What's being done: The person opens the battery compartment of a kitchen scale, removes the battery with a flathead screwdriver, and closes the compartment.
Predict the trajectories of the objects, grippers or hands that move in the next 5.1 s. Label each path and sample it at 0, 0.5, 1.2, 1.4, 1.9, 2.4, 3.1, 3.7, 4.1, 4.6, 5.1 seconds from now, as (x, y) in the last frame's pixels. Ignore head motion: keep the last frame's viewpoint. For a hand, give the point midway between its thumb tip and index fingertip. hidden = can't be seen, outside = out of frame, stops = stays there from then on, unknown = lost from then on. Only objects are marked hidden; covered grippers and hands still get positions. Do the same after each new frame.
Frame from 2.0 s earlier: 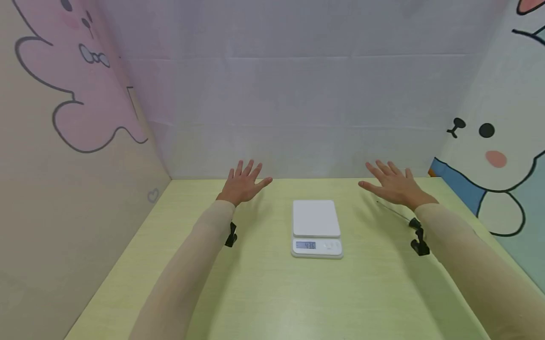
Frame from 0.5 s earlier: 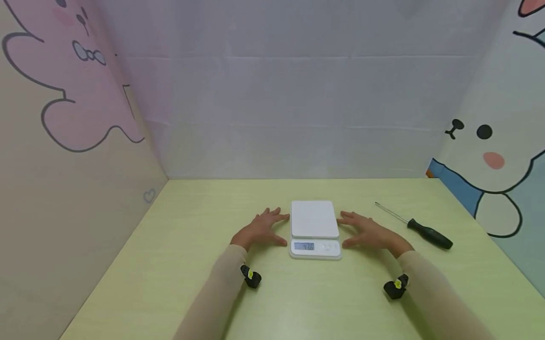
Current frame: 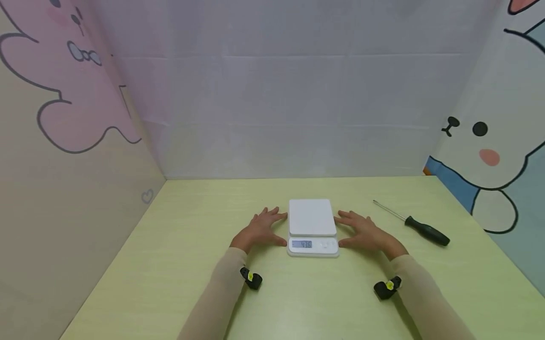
white kitchen scale: (313, 228) (313, 228) (315, 221) (316, 215) (315, 208) (315, 206) (312, 204) (312, 215) (313, 221) stops
white battery cover: hidden hidden hidden hidden hidden (299, 207) (298, 205) (299, 214) (299, 220) stops
left hand: (286, 229) (286, 229) (286, 223) (286, 217) (286, 211) (287, 211) (287, 208) (287, 217) (288, 224) (282, 213) (290, 194)
right hand: (335, 231) (336, 231) (340, 224) (342, 218) (341, 214) (337, 212) (336, 211) (334, 218) (334, 223) (339, 227) (339, 243)

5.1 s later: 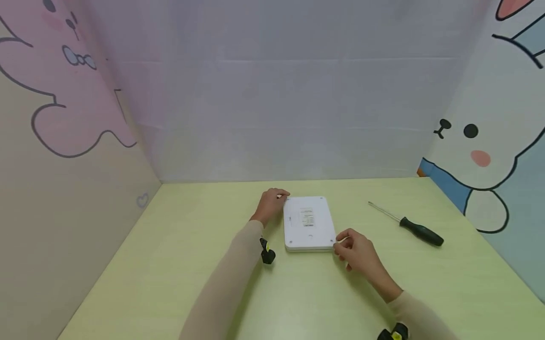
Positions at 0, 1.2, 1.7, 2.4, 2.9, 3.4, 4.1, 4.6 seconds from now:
white battery cover: (295, 221) (295, 228) (298, 231) (305, 237) stops
left hand: (286, 196) (275, 208) (271, 217) (274, 226) (275, 229) (282, 223) (290, 230) unknown
right hand: (335, 244) (342, 238) (338, 232) (337, 222) (336, 220) (322, 223) (308, 238) (309, 240)

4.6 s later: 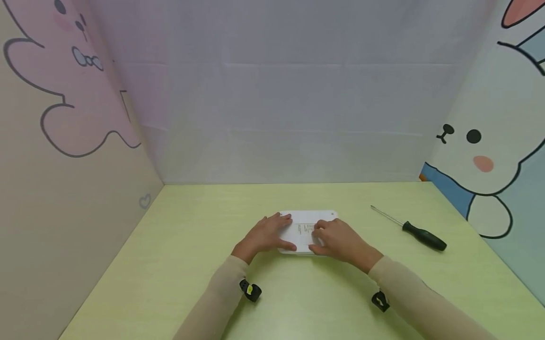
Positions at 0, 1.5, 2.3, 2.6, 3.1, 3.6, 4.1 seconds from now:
white battery cover: (311, 241) (352, 235) (363, 238) (367, 239) stops
right hand: (312, 244) (354, 236) (367, 244) (375, 237) (409, 229) (410, 233) (407, 228)

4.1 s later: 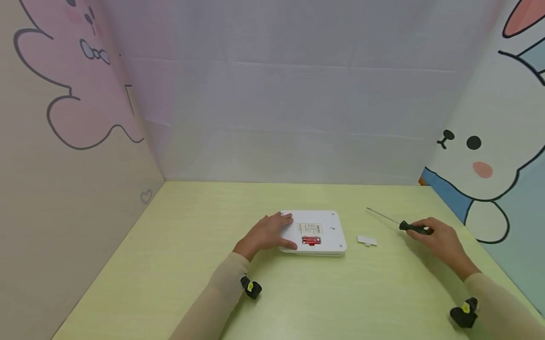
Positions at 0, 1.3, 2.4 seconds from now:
black-handled screwdriver: (406, 226) (359, 227) (338, 215)
right hand: (406, 230) (365, 229) (345, 212)

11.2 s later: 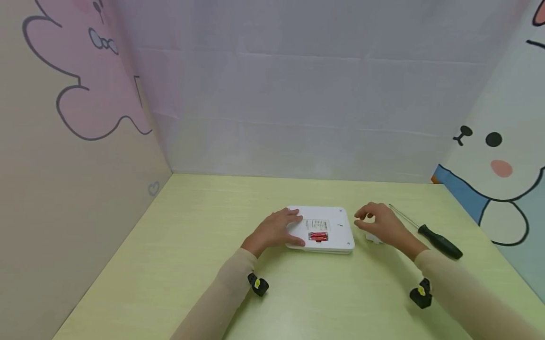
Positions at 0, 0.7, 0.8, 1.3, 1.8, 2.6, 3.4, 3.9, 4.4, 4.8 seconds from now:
red battery: (319, 234) (319, 234) (319, 234) (320, 234) (331, 229) (379, 226) (403, 236) stops
right hand: (355, 220) (326, 234) (326, 234) (327, 235) (338, 231) (385, 230) (409, 243) (408, 245) (373, 228) (331, 234)

